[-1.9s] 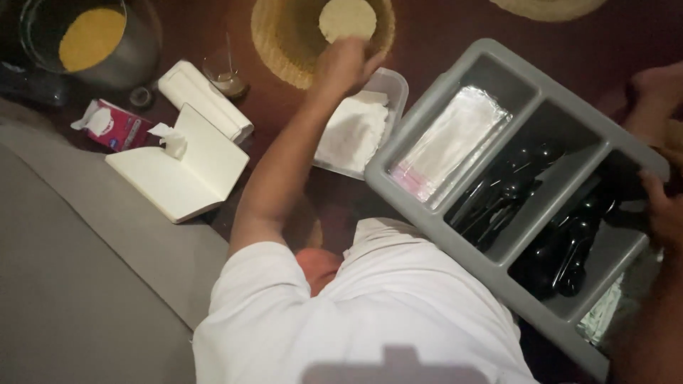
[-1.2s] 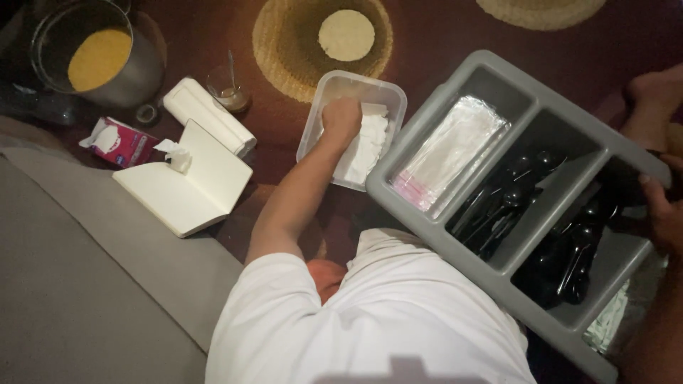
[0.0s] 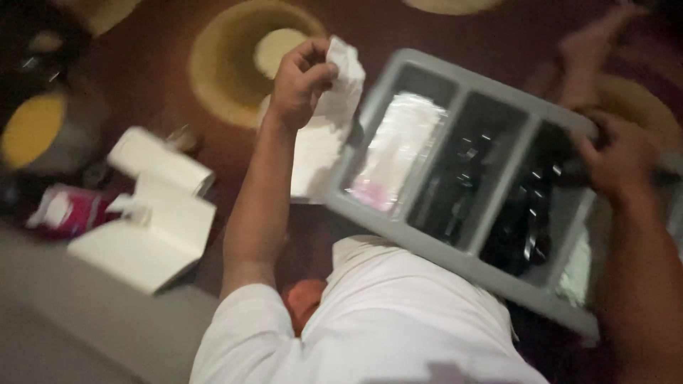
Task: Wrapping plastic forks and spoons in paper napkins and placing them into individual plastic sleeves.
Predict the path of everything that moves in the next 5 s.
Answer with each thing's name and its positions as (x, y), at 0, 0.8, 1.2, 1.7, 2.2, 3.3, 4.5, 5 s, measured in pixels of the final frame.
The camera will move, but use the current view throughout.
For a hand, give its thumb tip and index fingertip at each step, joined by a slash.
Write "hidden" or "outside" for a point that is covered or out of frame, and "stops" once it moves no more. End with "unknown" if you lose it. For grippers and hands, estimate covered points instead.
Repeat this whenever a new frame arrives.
white paper napkin: (341, 83) (531, 157) (521, 166) (520, 172) (527, 174) (571, 169) (517, 182) (518, 151)
left hand: (336, 74)/(336, 60) (528, 142)/(528, 134) (528, 149)/(528, 142) (525, 140)/(523, 140) (524, 152)/(519, 148) (483, 221)/(491, 201) (516, 181)/(514, 172) (524, 153)/(526, 107)
right hand: (581, 137)/(588, 114) (554, 162)/(553, 111) (550, 150)/(549, 136) (583, 145)/(582, 130) (577, 133)/(571, 135) (656, 134)/(651, 132) (638, 122)/(631, 129) (590, 234)/(542, 133)

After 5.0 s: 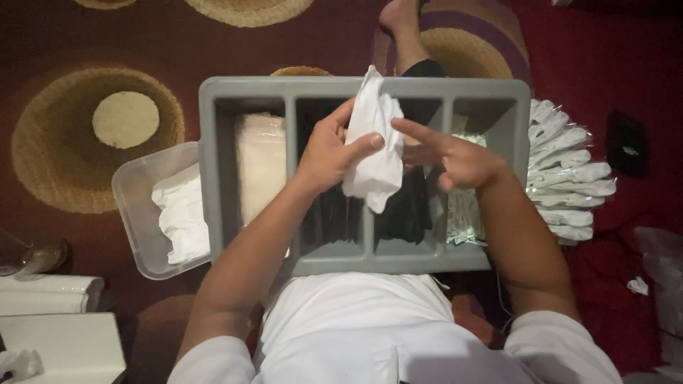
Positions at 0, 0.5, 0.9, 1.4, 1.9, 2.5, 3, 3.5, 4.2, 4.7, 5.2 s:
white paper napkin: (375, 141) (381, 136) (462, 87) (481, 81) (482, 86) (475, 93) (470, 95) (473, 93) (414, 110) (416, 128) (418, 116)
black plastic fork: hidden hidden hidden hidden hidden hidden hidden (402, 140) (419, 125) (422, 135) (423, 127)
left hand: (381, 140)/(371, 97) (381, 139)/(368, 96) (394, 158)/(398, 138) (411, 181)/(406, 175) (410, 170)/(414, 147) (413, 174)/(409, 157) (407, 169)/(405, 167) (405, 152)/(404, 137) (415, 156)/(403, 141) (408, 155)/(409, 128) (401, 151)/(404, 134)
right hand: (451, 193)/(390, 117) (406, 164)/(382, 118) (499, 87)/(507, 52) (518, 84)/(536, 42) (521, 86)/(535, 44) (510, 89)/(519, 51) (505, 90)/(513, 53) (508, 92)/(518, 52) (418, 130)/(440, 81) (420, 124)/(437, 79) (433, 120)/(443, 78)

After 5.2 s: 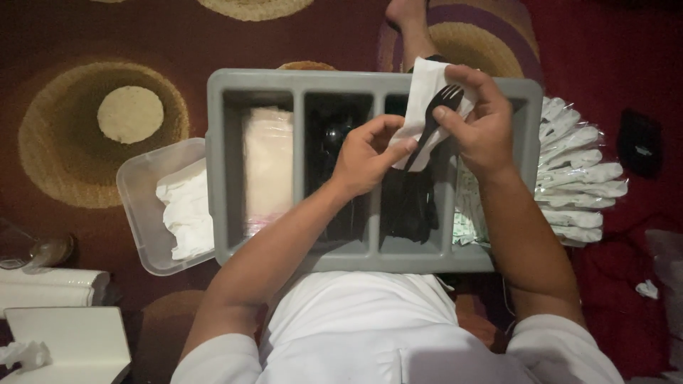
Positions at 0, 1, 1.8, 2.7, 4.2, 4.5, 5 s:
white paper napkin: (427, 113) (443, 97) (412, 107) (415, 106) (402, 129) (403, 127) (397, 132)
black plastic fork: (431, 124) (429, 119) (404, 117) (406, 132) (409, 152) (411, 153) (406, 157)
left hand: (408, 148)/(412, 130) (413, 157)/(409, 118) (404, 137)/(386, 99) (406, 142)/(386, 101) (366, 104)/(367, 102) (354, 99)/(359, 92) (378, 118)/(372, 102)
right hand: (441, 117)/(452, 74) (453, 119)/(461, 80) (437, 152)/(427, 132) (427, 149)/(422, 110) (407, 163)/(397, 149) (409, 161)/(399, 150) (405, 167)/(401, 157)

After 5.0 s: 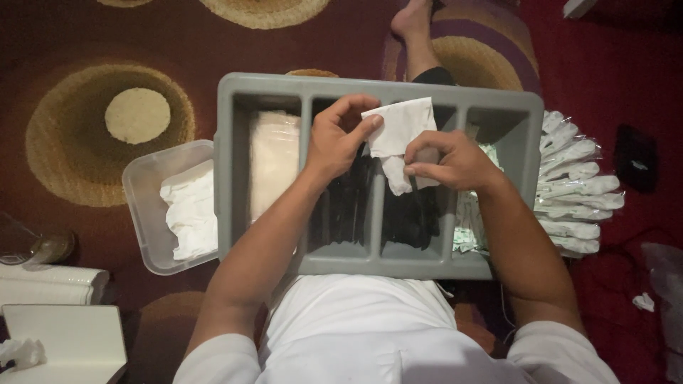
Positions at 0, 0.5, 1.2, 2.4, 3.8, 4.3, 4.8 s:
white paper napkin: (401, 135) (403, 135) (403, 142) (409, 149) (399, 162) (404, 163) (429, 139)
black plastic fork: (410, 160) (409, 160) (404, 166) (409, 166) (393, 179) (398, 179) (416, 147)
left hand: (382, 121)/(377, 105) (383, 123)/(377, 109) (392, 135)/(396, 127) (403, 142)/(395, 116) (398, 141)/(400, 131) (404, 148)/(404, 131) (406, 155)/(409, 134)
right hand: (408, 170)/(404, 160) (409, 171)/(412, 159) (402, 174)/(410, 161) (435, 118)/(419, 111) (407, 155)/(407, 137) (412, 148)/(414, 138) (442, 117)/(453, 109)

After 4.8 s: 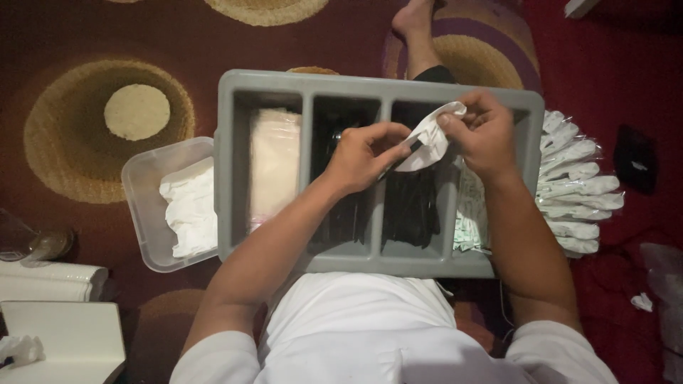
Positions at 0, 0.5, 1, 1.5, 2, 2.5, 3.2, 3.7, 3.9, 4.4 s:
white paper napkin: (429, 139) (440, 128) (441, 127) (435, 138) (408, 199) (411, 167) (414, 158) (415, 172) stops
black plastic fork: (416, 146) (423, 141) (427, 139) (423, 146) (404, 194) (408, 161) (414, 152) (410, 165) (410, 165) (404, 166)
left hand: (406, 154)/(409, 133) (403, 149)/(410, 130) (404, 163)/(409, 147) (395, 167)/(399, 166) (374, 187)/(374, 188) (383, 158)/(385, 152) (374, 148)/(384, 140) (381, 137)/(387, 142) (381, 137)/(386, 143) (378, 137)/(385, 135)
right hand: (442, 117)/(453, 109) (456, 108)/(466, 102) (457, 107)/(469, 103) (457, 121)/(469, 114) (432, 209)/(394, 186) (436, 191)/(402, 152) (435, 183)/(408, 141) (431, 192)/(399, 151) (431, 191)/(401, 150) (425, 190)/(392, 150)

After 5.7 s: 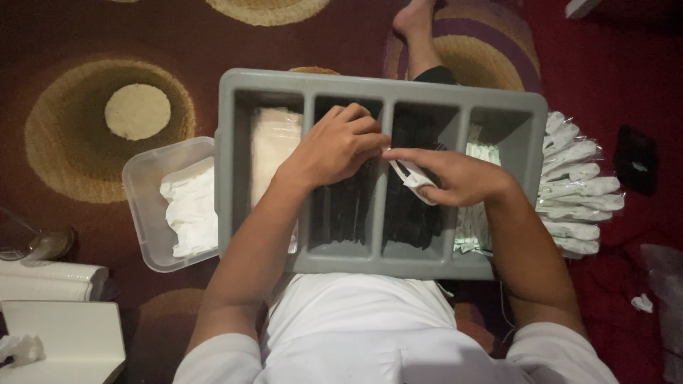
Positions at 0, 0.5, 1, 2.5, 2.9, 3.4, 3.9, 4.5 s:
white paper napkin: (412, 176) (405, 170) (406, 172) (407, 157) (409, 155) (414, 159) (425, 69) (425, 63)
black plastic fork: (403, 169) (398, 167) (399, 168) (398, 154) (398, 157) (404, 161) (406, 87) (410, 87)
left hand: (381, 151)/(377, 150) (379, 154)/(369, 151) (381, 151)/(381, 138) (370, 149)/(375, 147) (366, 156)/(365, 156) (372, 166)/(371, 170) (376, 123)/(380, 119) (389, 130)/(396, 124)
right hand: (428, 192)/(393, 154) (426, 185)/(388, 145) (429, 185)/(391, 149) (427, 164)/(417, 150) (431, 153)/(425, 135) (439, 152)/(441, 121) (460, 118)/(463, 91) (394, 181)/(390, 118)

